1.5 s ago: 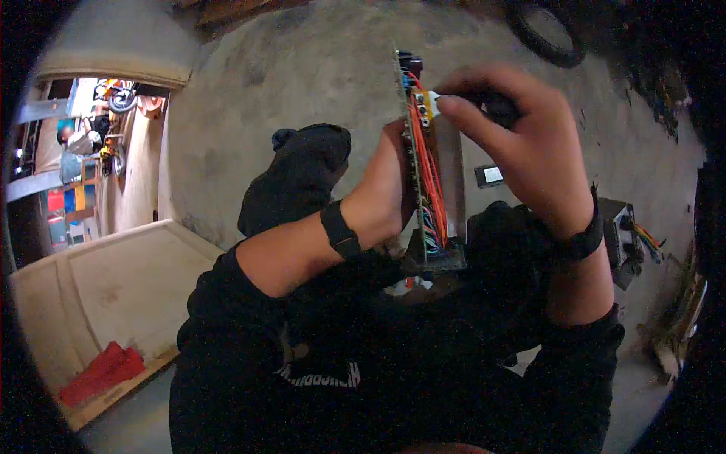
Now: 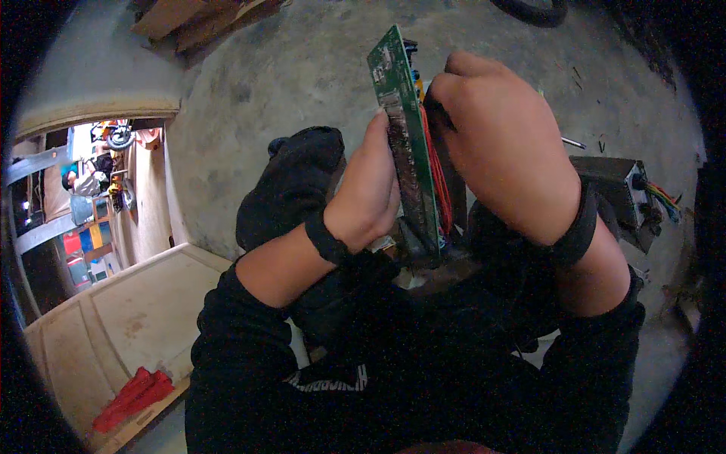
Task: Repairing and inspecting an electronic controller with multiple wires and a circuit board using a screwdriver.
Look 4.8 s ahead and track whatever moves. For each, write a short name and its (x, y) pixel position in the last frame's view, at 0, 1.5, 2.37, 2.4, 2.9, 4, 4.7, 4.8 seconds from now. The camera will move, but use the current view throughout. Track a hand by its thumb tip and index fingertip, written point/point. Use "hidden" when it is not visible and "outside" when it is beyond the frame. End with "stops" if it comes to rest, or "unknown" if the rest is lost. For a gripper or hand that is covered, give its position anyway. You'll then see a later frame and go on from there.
green controller circuit board with wires: (415, 153) (410, 159) (410, 165) (410, 165) (404, 165) (404, 162) (419, 187) (420, 195)
black-handled screwdriver: (572, 143) (557, 130) (558, 131) (558, 131) (550, 129) (527, 20) (485, 134) (485, 155)
left hand: (388, 108)/(432, 110) (386, 108)/(420, 111) (397, 113)/(425, 119) (398, 114)/(425, 120) (391, 110)/(421, 118) (386, 117)/(418, 128) (404, 136)/(438, 149) (409, 142)/(446, 158)
right hand: (445, 113)/(452, 104) (433, 115)/(440, 105) (428, 115)/(442, 109) (428, 117)/(443, 111) (423, 124)/(428, 111) (497, 55)/outside (481, 94)/outside (480, 114)/outside

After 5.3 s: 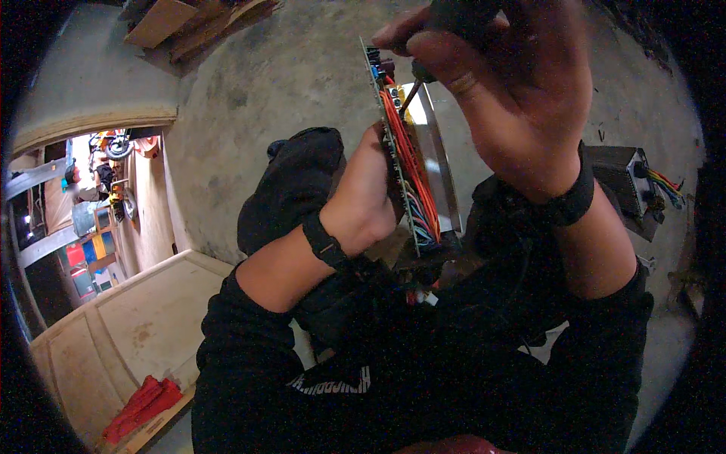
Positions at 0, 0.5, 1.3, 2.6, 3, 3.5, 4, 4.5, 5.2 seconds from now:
green controller circuit board with wires: (414, 159) (409, 161) (408, 174) (407, 186) (400, 178) (408, 191) (400, 180) (402, 183) (392, 184)
black-handled screwdriver: (427, 68) (455, 33) (464, 74) (435, 100) (436, 116) (389, 86) (407, 101) (396, 118) (388, 113)
left hand: (391, 116)/(428, 127) (397, 119)/(435, 128) (380, 132)/(421, 137) (393, 145)/(415, 151) (392, 142)/(422, 144) (385, 158)/(427, 152) (389, 137)/(416, 149) (383, 143)/(418, 149) (349, 140)/(406, 146)
right hand: (427, 37)/outside (397, 66)/outside (429, 95)/(401, 8) (401, 102)/(374, 39) (427, 155)/(380, 71) (378, 121)/(340, 53) (366, 115)/(368, 1) (343, 128)/(302, 85) (334, 143)/(327, 93)

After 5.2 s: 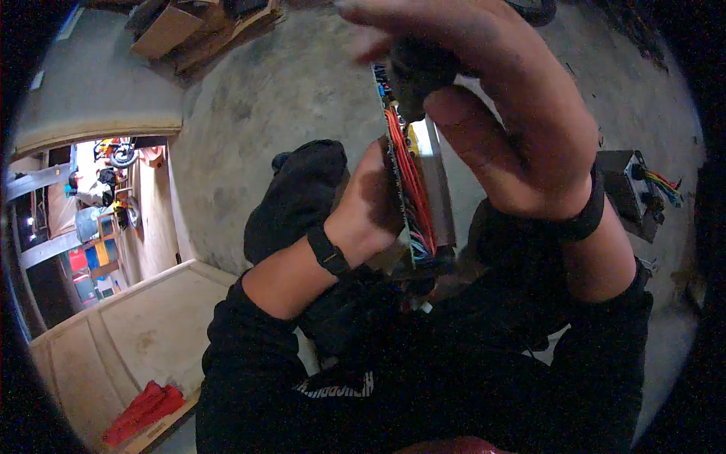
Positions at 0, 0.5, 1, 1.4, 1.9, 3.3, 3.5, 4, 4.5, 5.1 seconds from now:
green controller circuit board with wires: (413, 176) (410, 176) (407, 174) (405, 163) (411, 152) (404, 165) (405, 168) (410, 178) (405, 173) (407, 171)
black-handled screwdriver: (420, 75) (444, 77) (415, 70) (385, 64) (398, 43) (367, 65) (393, 64) (412, 83) (387, 55) (375, 78)
left hand: (368, 132)/(426, 137) (394, 122)/(431, 136) (381, 133)/(417, 137) (379, 125)/(420, 132) (377, 120)/(420, 127) (383, 120)/(426, 132) (389, 127)/(428, 112) (393, 116)/(448, 141) (379, 113)/(446, 118) (391, 118)/(437, 120)
right hand: (363, 109)/(361, 50) (419, 120)/(428, 21) (424, 123)/outside (407, 110)/outside (430, 63)/outside (372, 87)/(352, 4) (380, 79)/(356, 13) (402, 87)/(378, 15) (372, 86)/(339, 17) (366, 84)/(331, 12)

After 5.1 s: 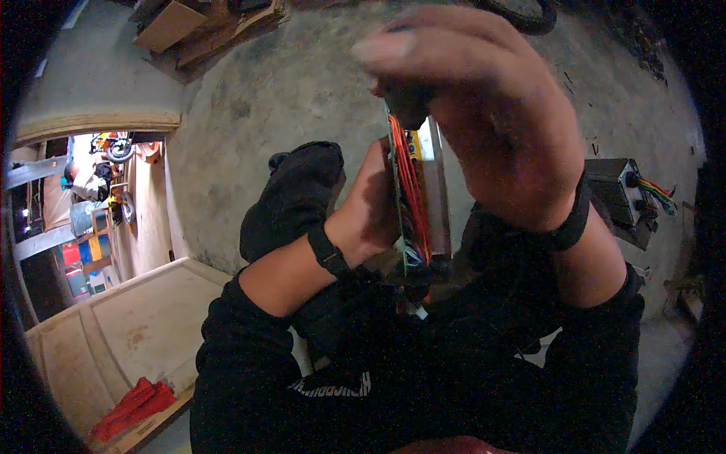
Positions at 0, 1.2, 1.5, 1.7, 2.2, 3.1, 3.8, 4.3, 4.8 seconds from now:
green controller circuit board with wires: (413, 182) (420, 170) (417, 166) (412, 165) (418, 165) (417, 171) (429, 183) (420, 175) (417, 174)
black-handled screwdriver: (408, 102) (448, 50) (462, 47) (427, 55) (430, 59) (467, 43) (429, 69) (409, 51) (430, 49)
left hand: (403, 132)/(441, 132) (403, 113)/(454, 140) (402, 103)/(459, 140) (397, 113)/(449, 143) (415, 148)/(434, 106) (406, 108)/(453, 145) (395, 127)/(434, 127) (394, 118)/(435, 127) (397, 129)/(438, 133)
right hand: (397, 106)/(372, 30) (438, 83)/outside (447, 78)/outside (431, 78)/outside (420, 75)/outside (457, 70)/outside (414, 85)/outside (412, 110)/outside (421, 103)/outside

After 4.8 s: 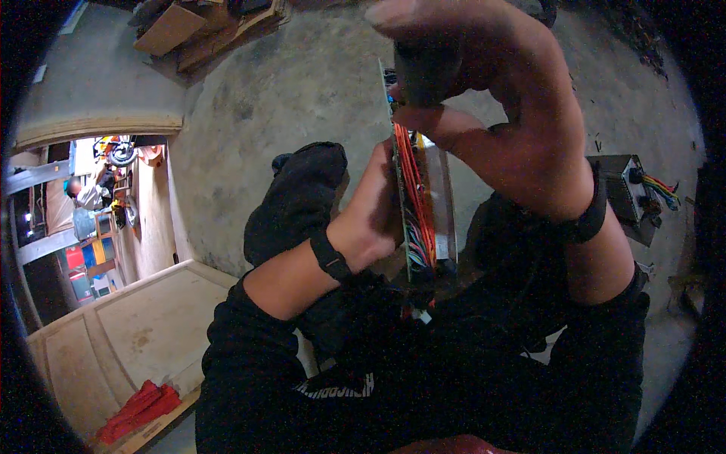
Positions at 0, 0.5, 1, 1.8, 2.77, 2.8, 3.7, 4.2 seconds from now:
green controller circuit board with wires: (417, 182) (425, 179) (410, 179) (401, 179) (408, 177) (408, 177) (427, 179) (422, 180)
black-handled screwdriver: (427, 73) (449, 60) (437, 78) (420, 63) (442, 52) (439, 53) (462, 29) (473, 52)
left hand: (398, 139)/(438, 141) (403, 132)/(446, 147) (386, 130)/(429, 145) (390, 135)/(437, 140) (402, 125)/(443, 147) (402, 123)/(445, 145) (407, 131)/(443, 142) (393, 131)/(435, 154)
right hand: (419, 121)/(336, 27) (424, 113)/outside (420, 84)/outside (398, 105)/(379, 13) (412, 94)/outside (400, 93)/outside (427, 71)/outside (434, 98)/outside

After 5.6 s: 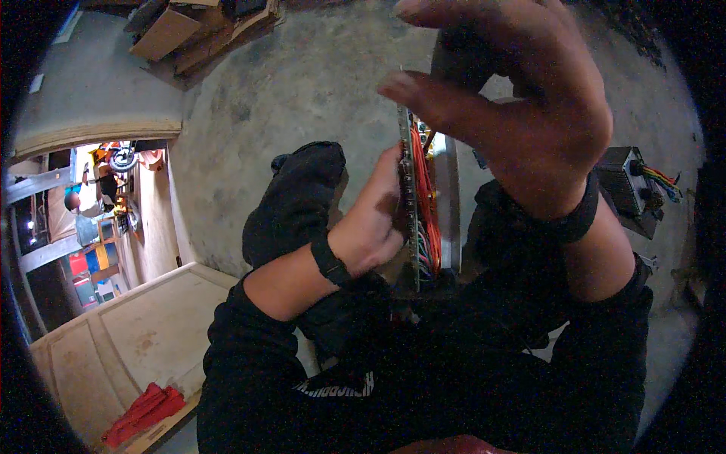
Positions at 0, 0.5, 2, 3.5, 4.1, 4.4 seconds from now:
green controller circuit board with wires: (424, 187) (408, 182) (403, 185) (396, 189) (400, 190) (391, 187)
black-handled screwdriver: (461, 62) (438, 69) (434, 101) (430, 105) (419, 144) (404, 130)
left hand: (398, 139)/(437, 151) (375, 133)/(420, 149) (382, 133)/(431, 148) (379, 135)/(426, 144) (386, 132)/(438, 142) (367, 146)/(422, 153)
right hand: (414, 89)/(418, 7) (454, 59)/outside (400, 127)/(374, 66) (444, 113)/outside (423, 140)/(375, 93) (388, 130)/(328, 108)

